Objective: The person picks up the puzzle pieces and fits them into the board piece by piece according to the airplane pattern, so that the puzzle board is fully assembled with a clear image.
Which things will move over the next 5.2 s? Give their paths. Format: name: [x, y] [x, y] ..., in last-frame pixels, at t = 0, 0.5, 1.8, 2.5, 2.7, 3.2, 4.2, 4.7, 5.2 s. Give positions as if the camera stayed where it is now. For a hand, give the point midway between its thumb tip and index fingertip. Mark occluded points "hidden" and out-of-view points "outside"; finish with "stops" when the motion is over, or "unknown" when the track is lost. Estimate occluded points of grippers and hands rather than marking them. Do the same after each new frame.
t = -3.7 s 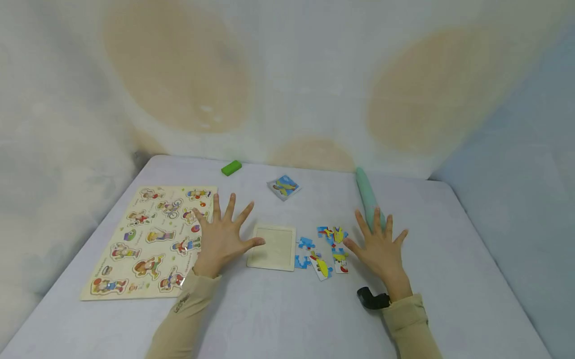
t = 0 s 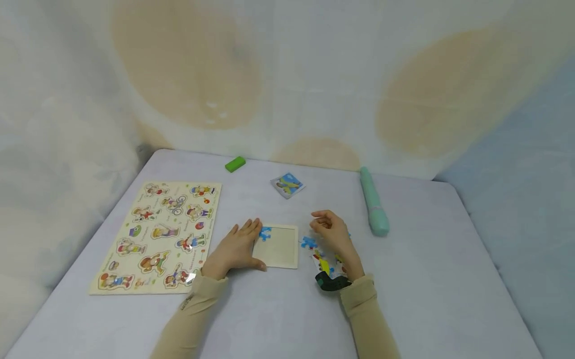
blue sky edge puzzle piece: [309, 242] [308, 241] [292, 221] [275, 230] stops
right hand: [311, 220] [307, 240] [297, 217] [279, 224] [278, 226] [277, 228] [299, 215] [323, 219] [322, 225]

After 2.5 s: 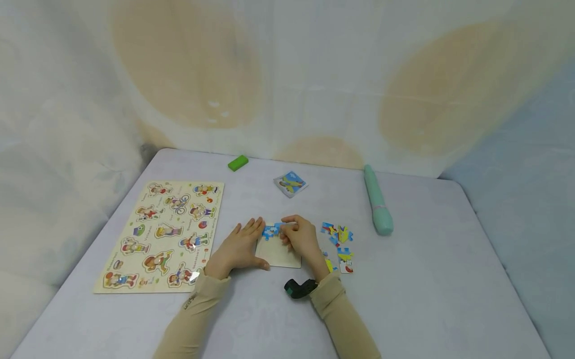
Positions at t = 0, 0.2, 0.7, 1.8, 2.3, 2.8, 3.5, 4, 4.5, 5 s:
airplane tail corner puzzle piece: [329, 228] [329, 228] [329, 228] hidden [327, 229] [328, 227] [329, 224] [327, 223] [312, 230] [297, 232]
right hand: [282, 223] [281, 225] [280, 227] [302, 214] [326, 218] [325, 224] [324, 222] [324, 219] [310, 225] [299, 225]

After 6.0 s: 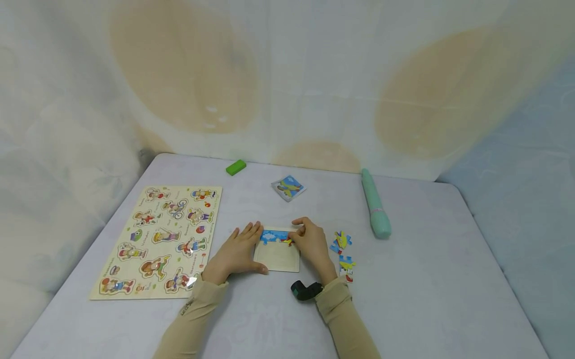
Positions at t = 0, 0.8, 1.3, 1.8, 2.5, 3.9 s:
yellow fuselage puzzle piece: [343, 240] [343, 240] [343, 240] [343, 238] [336, 232] [295, 236]
blue and yellow wing puzzle piece: [335, 247] [335, 247] [335, 247] [335, 247] [327, 236] hidden
right hand: [292, 228] [327, 219] [341, 231] [339, 238] [332, 232] [300, 226]

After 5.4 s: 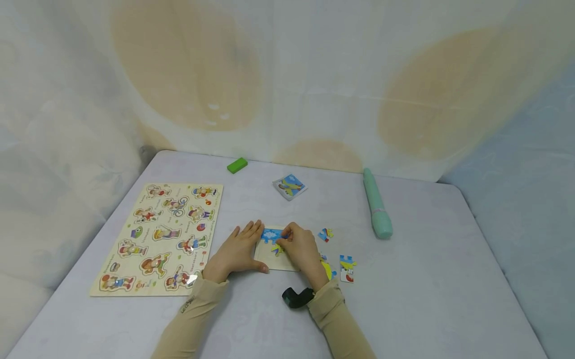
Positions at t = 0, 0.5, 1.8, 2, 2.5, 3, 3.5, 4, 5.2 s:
blue and yellow wing puzzle piece: [325, 234] [325, 234] [324, 232] [322, 228] [323, 223] [309, 229] [300, 234] [305, 228] [290, 246]
right hand: [281, 239] [286, 232] [324, 225] [321, 224] [322, 218] [313, 225] [306, 230] [310, 223] [293, 241]

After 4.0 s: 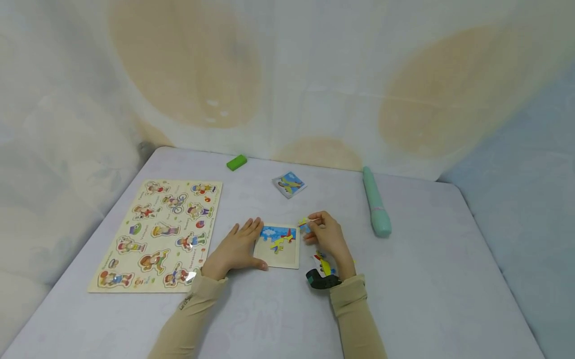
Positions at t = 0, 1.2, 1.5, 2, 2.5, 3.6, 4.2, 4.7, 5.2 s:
blue and yellow wing puzzle piece: [305, 226] [290, 244] stops
white puzzle piece with red wingtip: [319, 257] [319, 257] [319, 257] [319, 257] [319, 257] [319, 257] [319, 251] [320, 237] [318, 234]
right hand: [310, 221] [292, 239] [291, 239] [290, 238] [290, 237] [322, 258] [319, 254] [317, 237] [317, 228]

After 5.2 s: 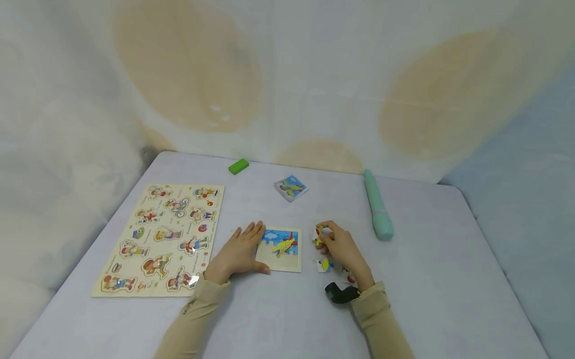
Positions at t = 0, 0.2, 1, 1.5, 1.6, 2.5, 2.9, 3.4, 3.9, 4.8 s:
white puzzle piece with red wingtip: [320, 237] [315, 236] [288, 247] [277, 256] stops
yellow and white puzzle piece: [323, 265] [323, 265] [323, 265] [323, 265] [323, 265] [323, 265] [323, 265] [323, 265] [326, 265] [330, 247]
right hand: [319, 231] [313, 232] [287, 235] [277, 253] [276, 254] [275, 249] [281, 243] [313, 242] [323, 258] [327, 251]

